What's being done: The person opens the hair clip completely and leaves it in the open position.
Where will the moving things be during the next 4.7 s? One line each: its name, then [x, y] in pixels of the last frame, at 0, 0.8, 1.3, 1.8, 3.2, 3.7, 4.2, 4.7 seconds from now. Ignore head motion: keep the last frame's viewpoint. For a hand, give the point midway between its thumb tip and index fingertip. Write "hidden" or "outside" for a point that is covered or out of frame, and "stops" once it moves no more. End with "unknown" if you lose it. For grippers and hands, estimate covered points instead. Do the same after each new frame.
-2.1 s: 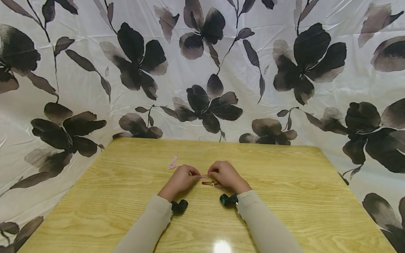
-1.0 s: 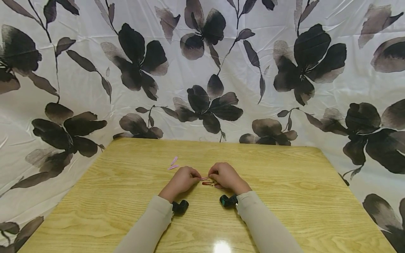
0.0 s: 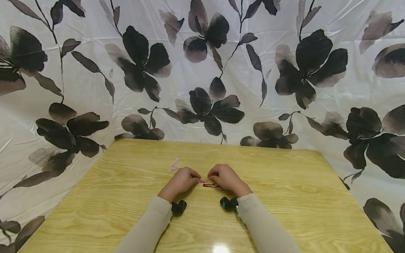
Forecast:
left hand: [195, 178] [188, 171] [179, 167] [172, 165] [164, 169] stops
right hand: [203, 176] [196, 168] [190, 166] [184, 165] [173, 166] stops

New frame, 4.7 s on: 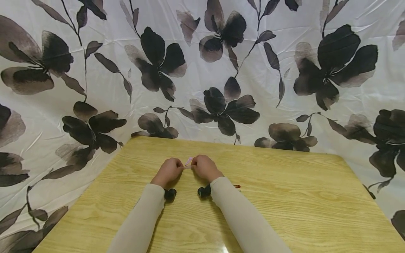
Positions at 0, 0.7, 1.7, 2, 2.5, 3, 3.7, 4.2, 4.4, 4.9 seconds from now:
light pink hair clip: [187, 167] [189, 164] [196, 160] [199, 160] [205, 161] [209, 162] [213, 168] [215, 170] stops
left hand: [177, 168] [180, 164] [189, 159] [192, 160] [198, 161] [201, 162] [206, 168] stops
right hand: [186, 167] [188, 164] [195, 159] [197, 160] [203, 160] [207, 163] [212, 168] [214, 169] stops

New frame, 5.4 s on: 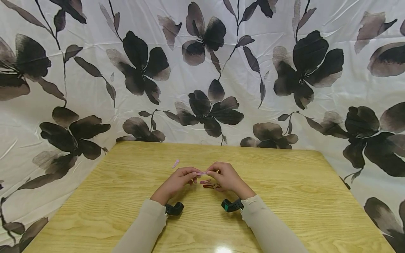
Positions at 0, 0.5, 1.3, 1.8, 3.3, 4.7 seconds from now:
light pink hair clip: [202, 173] [202, 173] [202, 175] [198, 178] [199, 187] [199, 189]
left hand: [194, 172] [193, 173] [193, 174] [189, 175] [191, 184] [191, 186]
right hand: [201, 172] [200, 173] [199, 174] [196, 178] [198, 187] [198, 188]

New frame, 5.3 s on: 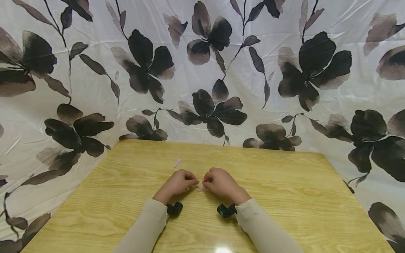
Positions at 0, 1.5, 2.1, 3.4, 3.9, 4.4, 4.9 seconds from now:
left hand: [192, 181] [175, 162] [170, 164] stops
right hand: [197, 183] [183, 161] [178, 161] [174, 162] stops

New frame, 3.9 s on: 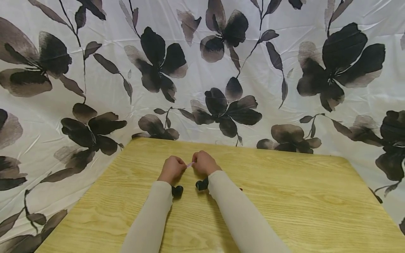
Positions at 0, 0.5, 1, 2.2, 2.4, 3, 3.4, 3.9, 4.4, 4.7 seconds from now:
light pink hair clip: [189, 165] [189, 165] [189, 165] [201, 161] [203, 161] [212, 165] [219, 170] [222, 174] stops
left hand: [180, 166] [180, 166] [180, 165] [191, 160] [193, 161] [203, 164] [209, 168] [212, 172] stops
right hand: [188, 164] [187, 165] [187, 163] [198, 159] [201, 160] [209, 165] [216, 170] [219, 172] stops

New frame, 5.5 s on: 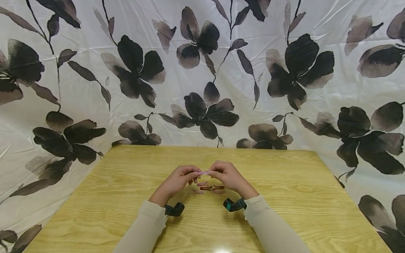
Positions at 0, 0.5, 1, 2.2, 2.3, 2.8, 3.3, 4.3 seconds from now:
light pink hair clip: [204, 173] [203, 173] [204, 175] [204, 183] [204, 184] [205, 188] [204, 191] [206, 193]
left hand: [195, 172] [194, 173] [195, 174] [195, 181] [195, 182] [196, 187] [196, 191] [196, 194]
right hand: [202, 173] [201, 174] [202, 174] [201, 182] [201, 183] [201, 185] [202, 188] [204, 192]

